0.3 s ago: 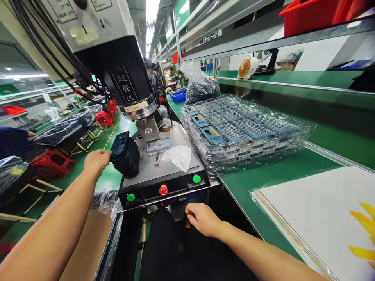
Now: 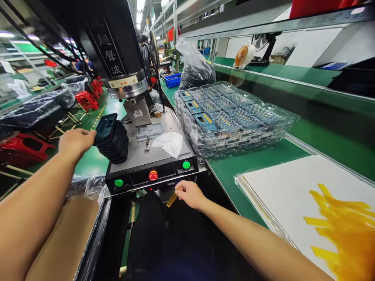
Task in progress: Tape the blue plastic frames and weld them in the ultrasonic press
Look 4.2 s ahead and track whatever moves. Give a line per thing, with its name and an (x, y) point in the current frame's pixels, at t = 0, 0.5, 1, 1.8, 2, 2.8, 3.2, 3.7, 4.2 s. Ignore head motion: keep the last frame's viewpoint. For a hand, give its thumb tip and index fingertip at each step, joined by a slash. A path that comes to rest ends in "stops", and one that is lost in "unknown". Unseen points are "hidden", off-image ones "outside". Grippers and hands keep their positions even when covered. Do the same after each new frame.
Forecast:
blue plastic frame: (106, 127) (99, 123) (127, 193) (166, 217) (166, 218) (158, 211) (157, 211) (156, 213) (161, 180)
yellow tape strip: (172, 199) (171, 195) (169, 194) (159, 207) (159, 208) (152, 207) (151, 214) (152, 217) (153, 184)
left hand: (98, 134)/(90, 138) (85, 132)/(84, 136) (125, 201)/(126, 194) (167, 231)/(164, 206) (167, 233)/(164, 207) (163, 222)/(159, 204) (158, 215)/(157, 206) (157, 217)/(157, 211) (150, 219)/(150, 207)
right hand: (177, 193)/(176, 192) (176, 187)/(178, 186) (175, 186)/(176, 186) (164, 226)/(158, 222) (162, 229)/(158, 224) (161, 241)/(161, 200) (173, 229)/(159, 204) (169, 229)/(158, 205) (165, 190)/(158, 169)

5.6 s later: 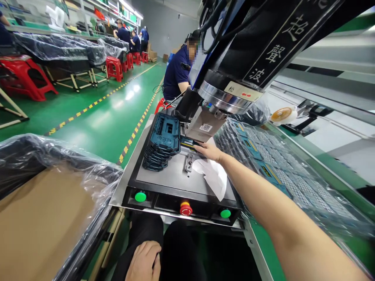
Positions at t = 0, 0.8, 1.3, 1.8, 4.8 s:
left hand: (155, 256)/(161, 250) (155, 258)/(161, 253) (149, 233)/(144, 211) (159, 233)/(157, 213) unknown

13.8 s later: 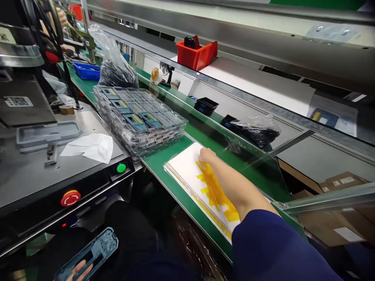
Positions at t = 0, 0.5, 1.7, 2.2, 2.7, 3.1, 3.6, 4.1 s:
blue plastic frame: hidden hidden (86, 246) (89, 242) (92, 238) (95, 238) (89, 243) (92, 233)
yellow tape strip: hidden (169, 157) (82, 255) (90, 249) (95, 243) (94, 248) (86, 250) (81, 248)
right hand: (198, 156)/(201, 156) (175, 152)/(172, 149) (109, 236)/(103, 246) (105, 232)/(108, 231) (107, 225)/(108, 226) (107, 231)/(102, 236) (109, 235)/(95, 216) (113, 232)/(90, 217)

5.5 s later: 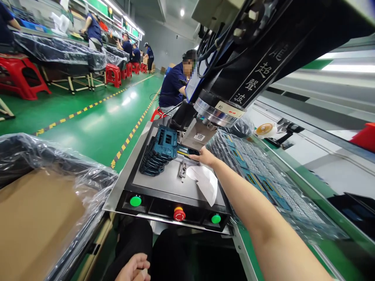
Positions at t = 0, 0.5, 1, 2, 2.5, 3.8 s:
right hand: (188, 156)/(188, 150) (185, 156)/(184, 156) (197, 197)/(197, 201) (211, 223)/(208, 228) (215, 223)/(211, 225) (186, 154)/(186, 157)

